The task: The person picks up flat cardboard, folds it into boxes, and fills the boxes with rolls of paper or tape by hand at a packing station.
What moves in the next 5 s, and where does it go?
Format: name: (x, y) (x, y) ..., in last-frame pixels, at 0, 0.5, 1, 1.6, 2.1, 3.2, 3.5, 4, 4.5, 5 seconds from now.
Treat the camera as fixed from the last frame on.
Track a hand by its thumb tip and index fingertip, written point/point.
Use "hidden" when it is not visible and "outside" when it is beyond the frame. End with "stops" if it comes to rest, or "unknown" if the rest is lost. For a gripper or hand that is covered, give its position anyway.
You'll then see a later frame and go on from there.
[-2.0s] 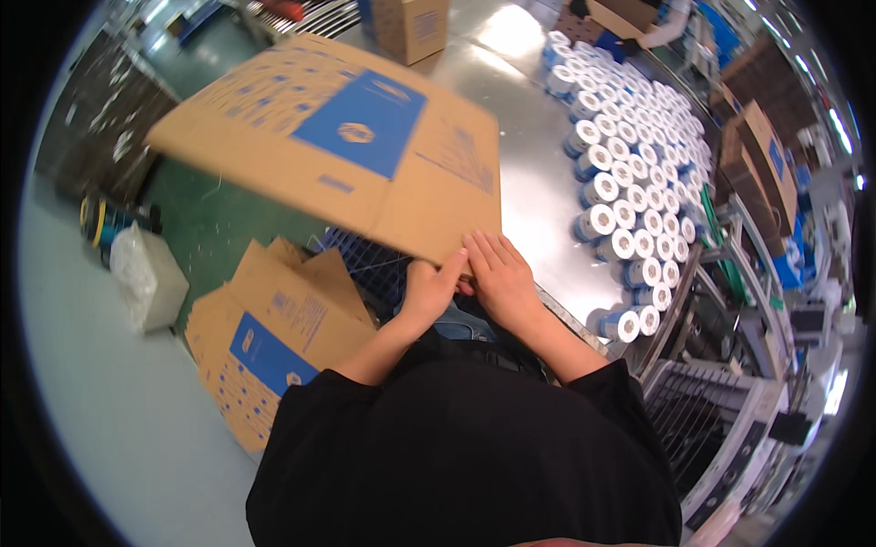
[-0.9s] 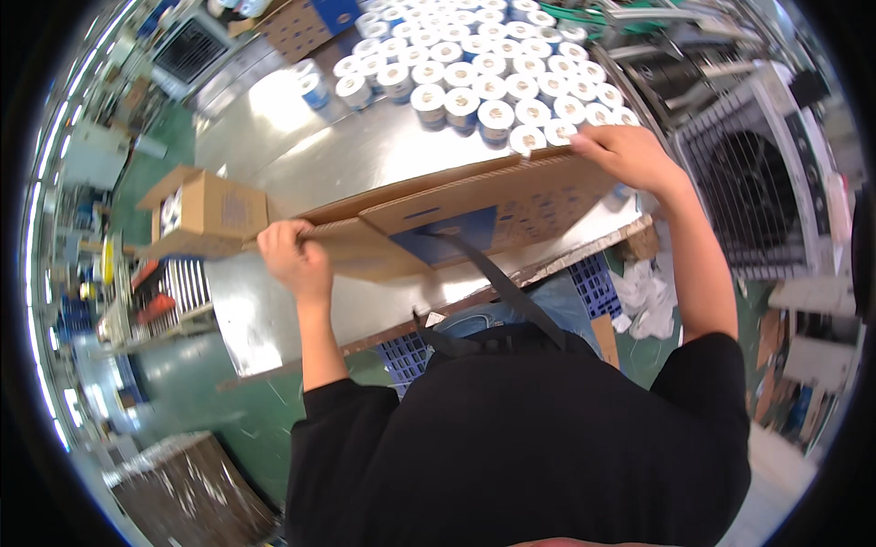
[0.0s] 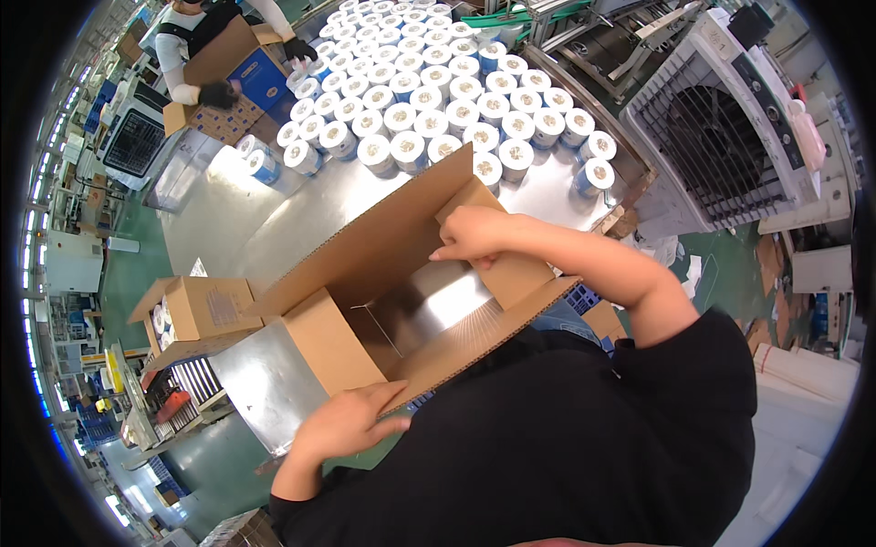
brown cardboard box with blue print: (411, 294) (414, 283) (361, 313) (494, 223) (470, 221) (449, 278) (463, 282) stops
wrapped paper roll: hidden hidden hidden hidden hidden (403, 150) (403, 150) (396, 161) (390, 238) (383, 295)
wrapped paper roll: hidden hidden hidden hidden hidden (445, 153) (445, 153) (431, 168) (400, 239) (404, 322)
wrapped paper roll: hidden hidden hidden hidden hidden (522, 129) (522, 129) (524, 143) (553, 52) (419, 282)
wrapped paper roll: hidden hidden hidden hidden hidden (517, 158) (517, 158) (514, 178) (538, 110) (439, 317)
left hand: (407, 430)/(405, 387) (308, 264)/(278, 235) (262, 361)/(251, 347) (393, 299)/(377, 291) (372, 278)/(373, 272) (410, 200)/(392, 226) (430, 205)/(414, 198) (423, 174)/(408, 168) (372, 240)/(373, 235) (413, 322)/(408, 312)
right hand: (442, 257)/(470, 256) (493, 262)/(505, 181) (445, 265)/(447, 250) (408, 292)/(402, 276) (574, 185)/(585, 142) (542, 241)/(529, 214) (534, 211)/(536, 215) (517, 175)/(523, 150) (575, 111)/(577, 72) (433, 310)/(424, 294)

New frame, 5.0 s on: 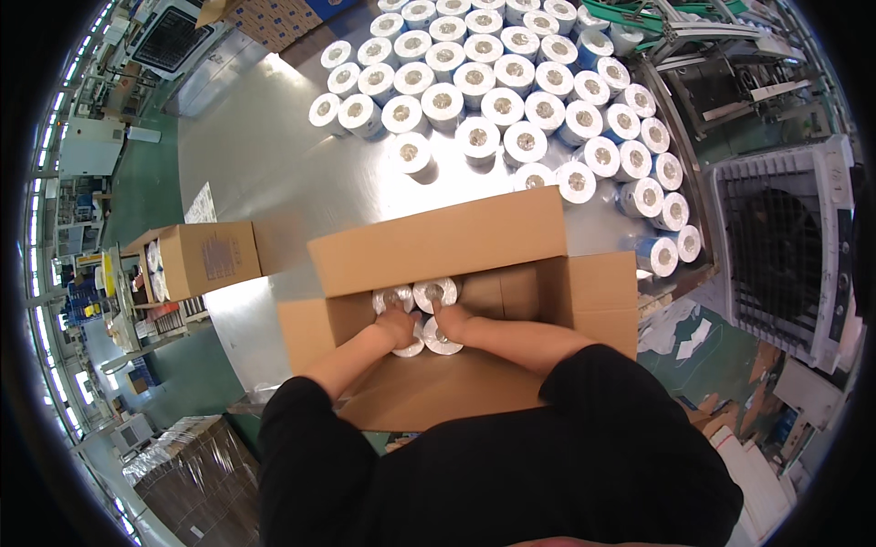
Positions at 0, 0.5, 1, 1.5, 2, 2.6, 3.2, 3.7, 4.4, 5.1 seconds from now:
wrapped paper roll: (412, 153) (410, 159) (367, 152) (423, 250) (465, 322) (465, 322) (465, 322) (465, 322) hidden hidden
wrapped paper roll: (402, 115) (401, 116) (347, 114) (408, 205) (461, 283) (461, 283) (461, 283) (461, 283) hidden hidden
wrapped paper roll: (574, 182) (574, 182) (574, 182) (574, 182) (574, 182) (573, 199) (581, 227) (414, 344) (406, 337) (406, 337)
wrapped paper roll: (534, 182) (534, 182) (544, 187) (469, 251) (507, 277) (488, 269) stops
wrapped paper roll: (548, 216) (548, 216) (542, 223) (519, 323) (513, 315) (500, 305) stops
wrapped paper roll: hidden hidden hidden hidden (474, 147) (474, 141) (361, 294) (347, 307) stops
wrapped paper roll: hidden hidden hidden hidden (511, 169) (513, 169) (362, 323) (361, 347) stops
wrapped paper roll: hidden hidden hidden hidden (597, 176) (603, 170) (640, 146) (403, 299) (387, 291) (387, 291)
wrapped paper roll: hidden hidden hidden hidden hidden hidden hidden hidden (419, 132) (465, 327)
wrapped paper roll: hidden hidden hidden hidden hidden hidden hidden hidden (370, 114) (439, 281)
wrapped paper roll: hidden hidden hidden hidden hidden hidden hidden (671, 260) (685, 249) (705, 261)
wrapped paper roll: hidden hidden hidden hidden hidden hidden hidden (644, 267) (654, 269) (661, 273)
left hand: (415, 336)/(414, 319) (406, 157)/(419, 134) (323, 146)/(327, 133) (484, 314)/(483, 298) (481, 316)/(487, 304) (508, 169)/(497, 150) (348, 308)/(359, 289) (386, 307)/(385, 295) (403, 123)/(387, 115) (437, 326)/(442, 303)
right hand: (439, 325)/(437, 302) (568, 193)/(569, 177) (531, 220)/(541, 190) (563, 340)/(528, 296) (506, 332)/(497, 304) (578, 196)/(602, 179) (629, 247)/(653, 189) (414, 339)/(408, 308) (671, 272)/(691, 249) (677, 274)/(689, 275)

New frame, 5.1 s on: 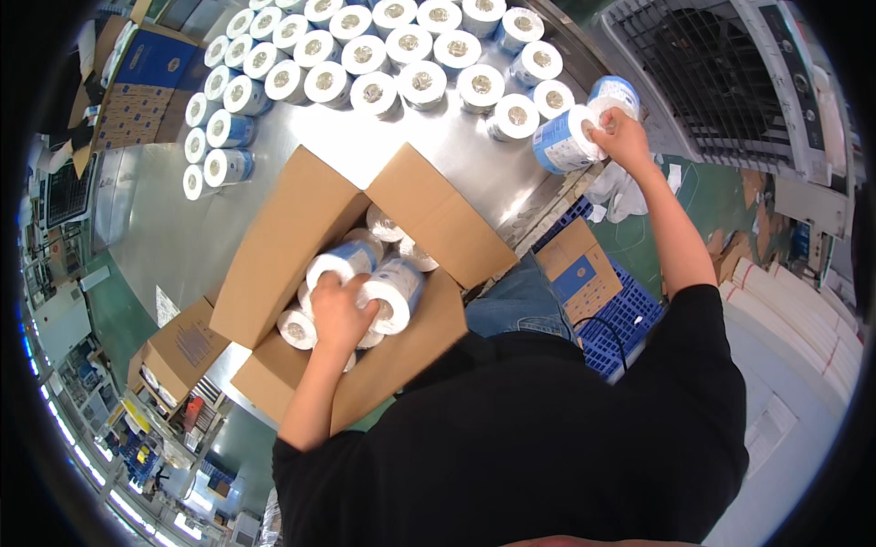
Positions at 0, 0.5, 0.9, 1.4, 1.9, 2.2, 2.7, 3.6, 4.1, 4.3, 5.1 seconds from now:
wrapped paper roll: (613, 105) (324, 284) (386, 313) (390, 256) (378, 215) (368, 236) (368, 236) (368, 236) (368, 236) (368, 236) hidden
wrapped paper roll: (569, 139) (428, 412) (382, 293) (402, 318) (407, 283) (409, 270) (387, 284) stops
wrapped paper roll: hidden hidden hidden hidden hidden (278, 157) (376, 117) (288, 322) (314, 384) (304, 385) (304, 385)
wrapped paper roll: hidden hidden hidden hidden hidden hidden (350, 144) (271, 298) (273, 350) (269, 361) (269, 361)
wrapped paper roll: hidden hidden hidden hidden hidden (449, 165) (478, 124) (489, 4) (295, 328) (287, 329) (287, 329)
wrapped paper roll: hidden hidden hidden hidden hidden (491, 192) (515, 151) (473, 111) (345, 358) (333, 362) (333, 362)
wrapped paper roll: hidden hidden hidden hidden hidden hidden hidden hidden (529, 106) (529, 106) (550, 84)
wrapped paper roll: hidden hidden hidden hidden hidden hidden hidden hidden (538, 146) (538, 146) (552, 126)
left hand: (372, 306)/(364, 283) (377, 285)/(373, 269) (384, 288)/(375, 268) (415, 289)/(417, 268) (386, 236)/(383, 219) (356, 249)/(358, 227) (412, 137)/(389, 114) (228, 317)/(237, 293) (308, 381)/(304, 361) (266, 326)/(263, 321) (323, 122)/(308, 127)
right hand: (591, 132)/(607, 128) (469, 309)/(449, 277) (405, 235)/(398, 209) (437, 261)/(403, 226) (418, 260)/(412, 248) (415, 269)/(406, 254) (505, 134)/(480, 115) (534, 97)/(530, 24) (338, 355)/(310, 327) (339, 341)/(312, 317) (557, 124)/(554, 89)

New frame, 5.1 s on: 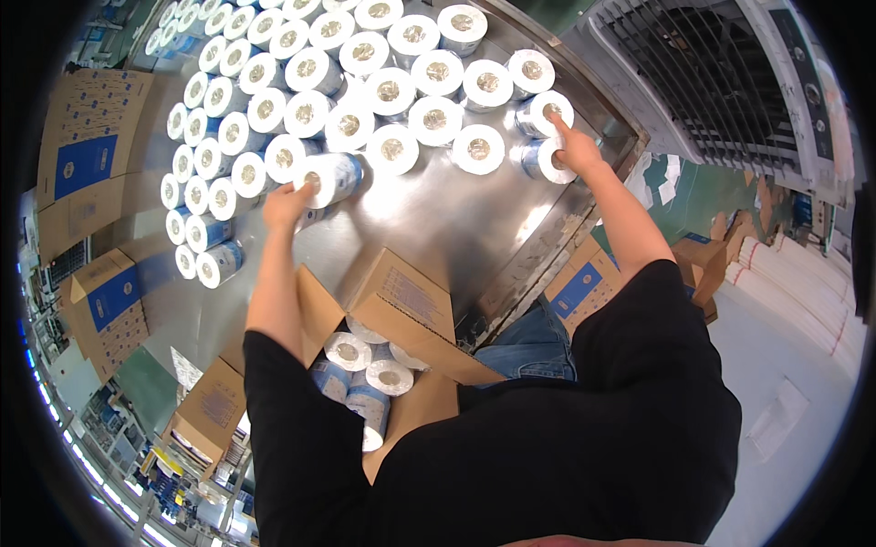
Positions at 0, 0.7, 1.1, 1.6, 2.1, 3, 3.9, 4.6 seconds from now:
brown cardboard box with blue print: (383, 356) (383, 356) (383, 356) (335, 375) (321, 353) (265, 442) stops
wrapped paper roll: (326, 179) (380, 396) (371, 386) (376, 394) hidden hidden hidden hidden
wrapped paper roll: (294, 208) (329, 367) (321, 346) (326, 370) hidden hidden hidden hidden
wrapped paper roll: (547, 115) (345, 400) (340, 349) (354, 341) hidden hidden hidden hidden
wrapped paper roll: (552, 160) (416, 427) (401, 382) (406, 367) hidden hidden hidden hidden
left hand: (310, 183)/(296, 186) (374, 399)/(362, 386) (366, 382)/(356, 365) (300, 454)/(285, 450) (291, 368)/(260, 370) (282, 440)/(252, 456) (542, 407)/(528, 418) (552, 379)/(526, 390)
right hand: (557, 156)/(552, 116) (432, 396)/(373, 386) (394, 368)/(362, 349) (381, 322)/(402, 297) (394, 354)/(366, 296) (388, 463)/(383, 456) outside (685, 525)/(688, 518)

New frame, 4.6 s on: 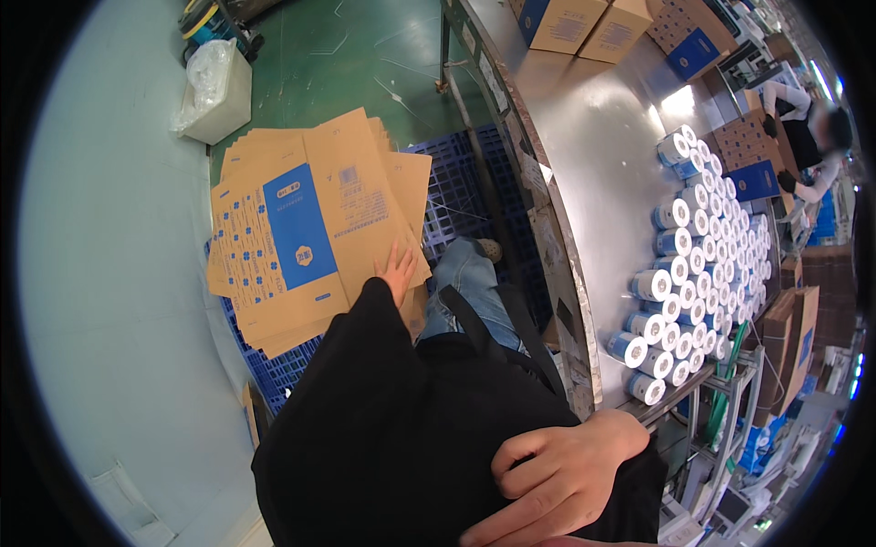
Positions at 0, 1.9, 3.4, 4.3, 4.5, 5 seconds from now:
brown cardboard box with blue print: (304, 232) (302, 225) outside (691, 164) (679, 143) (703, 163)
left hand: (400, 287)/(415, 255) (382, 280)/(378, 256) outside (676, 156)/(695, 130) (634, 85)/(663, 84) (655, 98)/(652, 91)
right hand: (538, 541)/(533, 539) (568, 525)/(552, 526) (622, 439)/(589, 458) (693, 266)/(712, 279) (722, 254)/(710, 279) (700, 307)/(691, 342)

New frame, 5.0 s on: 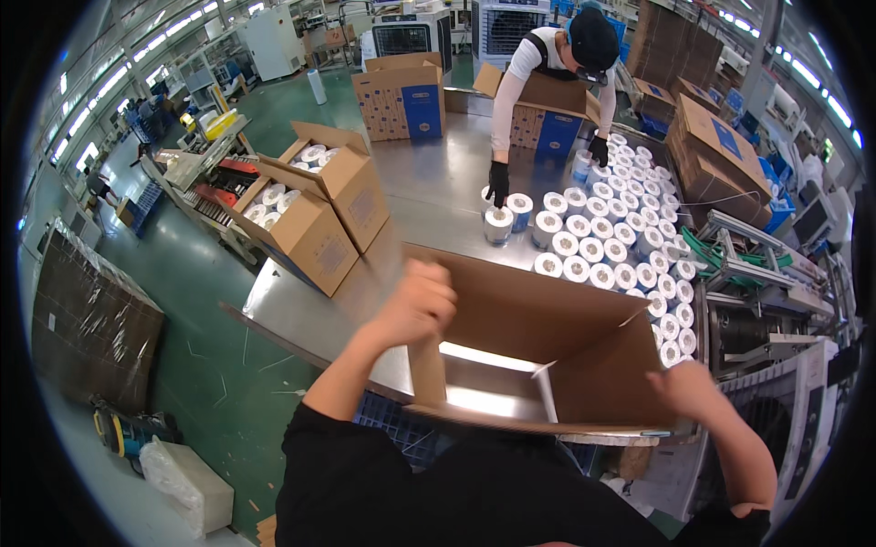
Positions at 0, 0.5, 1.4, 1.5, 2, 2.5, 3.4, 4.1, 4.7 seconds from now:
brown cardboard box with blue print: (534, 349) (528, 324) (456, 326) (430, 320) (593, 373) (548, 360) (499, 400) (507, 399) (507, 399)
wrapped paper roll: hidden hidden hidden hidden hidden (535, 265) (535, 265) (527, 264) (511, 263)
wrapped paper roll: hidden hidden hidden hidden hidden (553, 293) (553, 293) (546, 298) (534, 273)
left hand: (440, 319)/(431, 322) (512, 409)/(491, 381) (391, 285)/(390, 260) (335, 273)/(329, 259) (460, 378)/(461, 375) (480, 326)/(474, 320) (552, 334)/(568, 293) (531, 301)/(528, 284) (511, 256)/(503, 255)
right hand: (648, 377)/(668, 392) (579, 338)/(594, 349) (549, 367)/(552, 359) (540, 365)/(527, 376) (537, 373)/(523, 369) (634, 356)/(669, 336) (602, 420)/(604, 406) (645, 396)/(660, 371) (643, 394)/(660, 378)

